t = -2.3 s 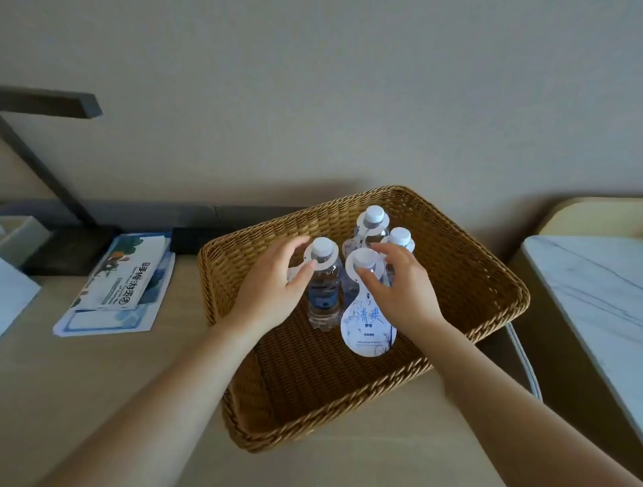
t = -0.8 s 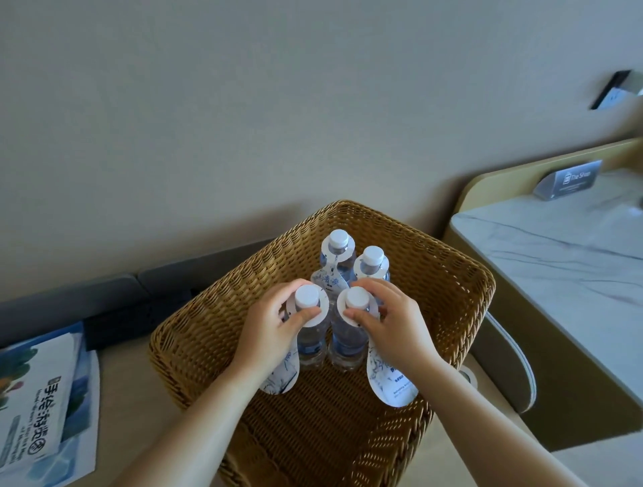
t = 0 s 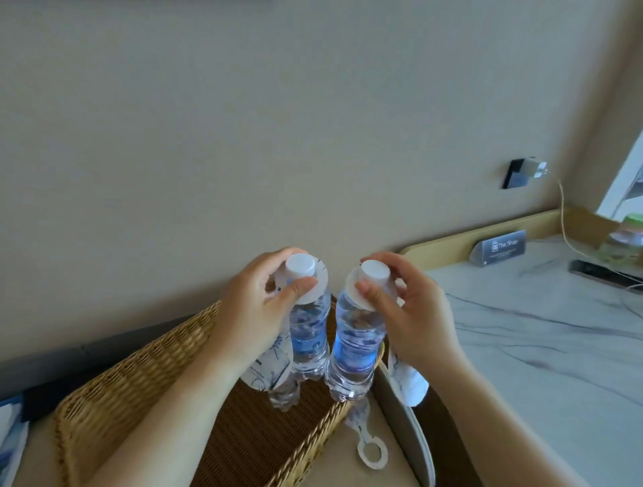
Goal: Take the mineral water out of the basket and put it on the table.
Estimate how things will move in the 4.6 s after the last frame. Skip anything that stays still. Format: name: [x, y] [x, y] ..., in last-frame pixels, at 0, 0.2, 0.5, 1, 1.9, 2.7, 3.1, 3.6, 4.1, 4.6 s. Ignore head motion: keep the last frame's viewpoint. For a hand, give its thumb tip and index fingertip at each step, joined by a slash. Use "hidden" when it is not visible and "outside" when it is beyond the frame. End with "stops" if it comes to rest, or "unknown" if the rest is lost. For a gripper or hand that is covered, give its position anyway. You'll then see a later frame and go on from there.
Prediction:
clear water bottle with blue label: [307, 319] [404, 316] [516, 333] [572, 363] [561, 361] [554, 359] stops
clear water bottle with blue label: [359, 332] [455, 332] [570, 343] [617, 383] [621, 382] [617, 378] stops
clear water bottle with blue label: [284, 390] [284, 390] [284, 390] [284, 390] [284, 390] [284, 390] [284, 390] [284, 390] [284, 390] [287, 363]
white and blue paper neck tag: [269, 356] [381, 353] [513, 366] [584, 390] [585, 386] [579, 368] stops
white and blue paper neck tag: [407, 378] [527, 372] outside outside outside outside stops
left hand: [314, 278]/[310, 249] [422, 268]/[409, 242] [551, 296]/[526, 273] [611, 334]/[606, 319] [602, 328]/[594, 309] [609, 314]/[573, 277] [530, 310]/[509, 283] [324, 343]/[317, 317] [234, 342]/[230, 322] [249, 312]/[245, 293]
right hand: [357, 281]/[363, 267] [457, 274]/[464, 264] [576, 302]/[580, 285] [634, 345]/outside outside outside [600, 307]/[596, 278] [370, 329]/[368, 300] [287, 336]/[295, 309] [265, 331]/[275, 311]

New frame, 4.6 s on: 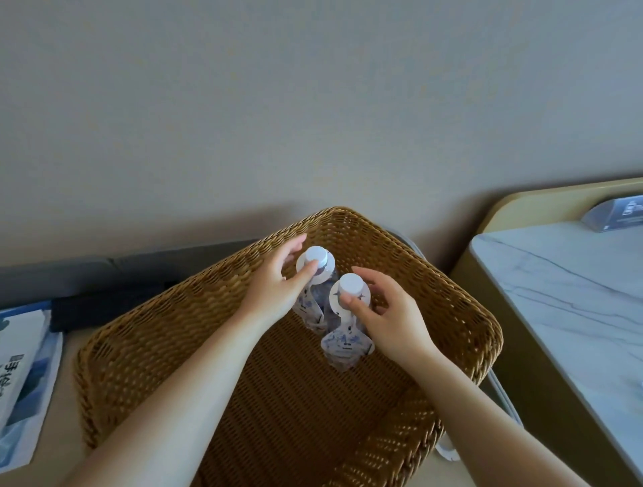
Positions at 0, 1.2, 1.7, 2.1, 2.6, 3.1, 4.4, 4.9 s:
clear water bottle with blue label: [318, 284] [333, 256] [633, 203] outside hidden hidden outside outside
clear water bottle with blue label: [348, 321] [401, 281] [632, 263] outside outside outside outside outside
white and blue paper neck tag: [308, 304] [331, 280] [638, 239] outside hidden hidden outside outside
white and blue paper neck tag: [347, 338] [404, 298] outside outside hidden outside outside outside
left hand: [316, 260]/[309, 232] [351, 225]/[351, 207] outside outside unknown
right hand: [341, 293]/[351, 265] [409, 249]/[412, 228] outside unknown

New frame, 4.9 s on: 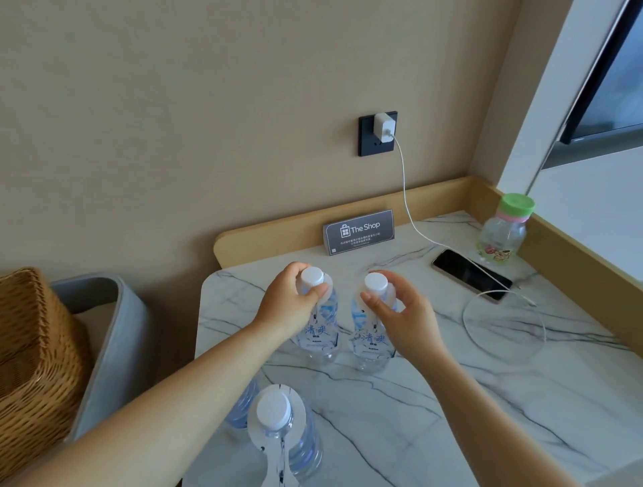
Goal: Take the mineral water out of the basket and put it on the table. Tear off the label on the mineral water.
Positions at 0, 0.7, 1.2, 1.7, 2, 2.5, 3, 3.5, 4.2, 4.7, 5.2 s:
white and blue paper neck tag: [279, 467] [279, 467] [279, 467] [279, 467] [279, 467] [346, 480] [333, 432] [326, 429] [361, 481] [403, 466] [393, 464]
left hand: [324, 280]/[315, 268] [300, 293]/[296, 270] [240, 418]/[246, 396] [237, 462]/[243, 418] [234, 473]/[239, 423] [268, 455]/[250, 410] [267, 474]/[251, 411] [267, 472]/[253, 410] [265, 453]/[251, 407] [280, 451]/[262, 420] [273, 479]/[251, 435]
right hand: [362, 289]/[368, 274] [372, 313]/[382, 283] [283, 420]/[297, 381] [243, 443]/[286, 371] [240, 442]/[277, 366] [261, 455]/[261, 372] [272, 454]/[281, 393] [268, 448]/[280, 383] [301, 448]/[312, 395] [354, 446]/[362, 395] [341, 427]/[345, 385]

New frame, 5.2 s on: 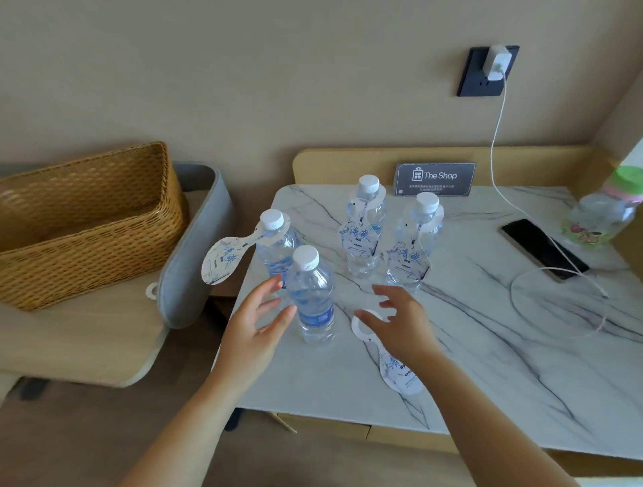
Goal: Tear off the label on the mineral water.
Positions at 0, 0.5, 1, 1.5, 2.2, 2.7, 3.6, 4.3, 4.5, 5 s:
white and blue paper neck tag: [229, 254] [229, 254] [229, 254] [229, 254] [252, 279] [262, 284] [260, 266] [400, 360] [418, 376] [411, 364]
left hand: [294, 307]/[286, 277] [231, 243]/[225, 215] [243, 226]/[253, 211] [222, 233]/[247, 230] [262, 233]/[278, 218] [260, 237]/[280, 223] [243, 201]/[274, 196] [325, 183]/[347, 174] [363, 207]/[380, 198] [379, 215]/[386, 201]
right hand: [356, 310]/[369, 285] [302, 226]/[311, 200] [257, 210]/[288, 191] [241, 213]/[288, 208] [242, 234]/[289, 200] [248, 228]/[285, 202] [242, 202]/[279, 177] [372, 286]/[418, 266] [389, 312]/[424, 289] [421, 260]/[445, 236]

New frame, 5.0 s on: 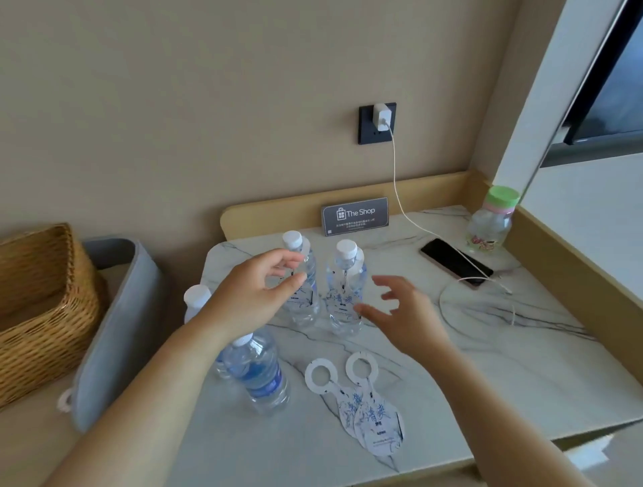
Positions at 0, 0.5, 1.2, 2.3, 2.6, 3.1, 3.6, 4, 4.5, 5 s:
white and blue paper neck tag: [344, 303] [344, 303] [375, 275] [387, 272] [374, 258] [379, 265] [381, 262] [383, 251] stops
left hand: [304, 274]/[308, 259] [316, 258]/[321, 243] [340, 259]/[336, 239] [361, 264]/[348, 245] [359, 268]/[338, 249] [362, 265]/[342, 250] [361, 266]/[343, 252] [361, 266]/[342, 253] [350, 251]/[345, 242] [346, 246]/[351, 233]
right hand: [353, 305]/[371, 276] [332, 257]/[347, 235] [360, 247]/[344, 235] [372, 265]/[364, 239] [369, 268]/[361, 242] [367, 267]/[356, 240] [361, 262]/[357, 235] [363, 260]/[354, 226] stops

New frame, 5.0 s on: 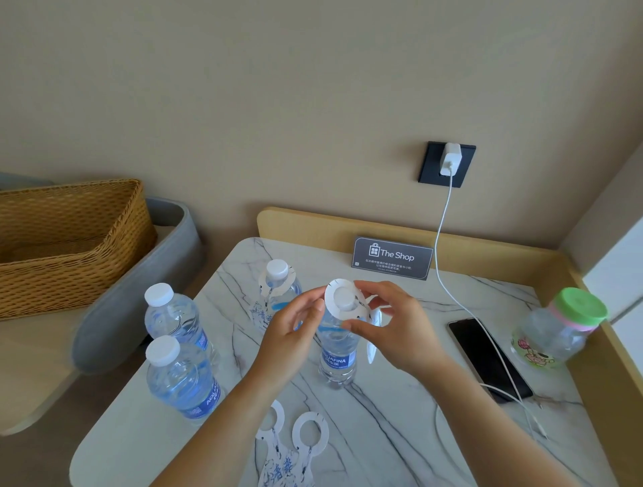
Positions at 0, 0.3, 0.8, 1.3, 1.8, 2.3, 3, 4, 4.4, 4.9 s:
white and blue paper neck tag: [260, 310] [260, 310] [260, 310] [260, 310] [260, 310] [260, 310] [266, 315] [273, 318] [287, 315] [279, 307]
white and blue paper neck tag: [371, 325] [377, 331] [378, 386] outside [313, 431] stops
left hand: [321, 301]/[334, 288] [326, 318]/[328, 298] [313, 350]/[313, 326] [254, 459]/[261, 436] [260, 439]/[272, 419] [273, 306]/[279, 290] [267, 247]/[273, 239] [270, 257]/[280, 252] [267, 266]/[279, 250] [261, 258]/[273, 244]
right hand: [342, 325]/[350, 284] [352, 328]/[364, 291] [349, 386]/[362, 342] [289, 472]/[316, 427] [311, 427]/[334, 393] [314, 291]/[325, 266] [292, 259]/[296, 246] [290, 273]/[297, 274] [297, 261]/[294, 262] [291, 256]/[286, 255]

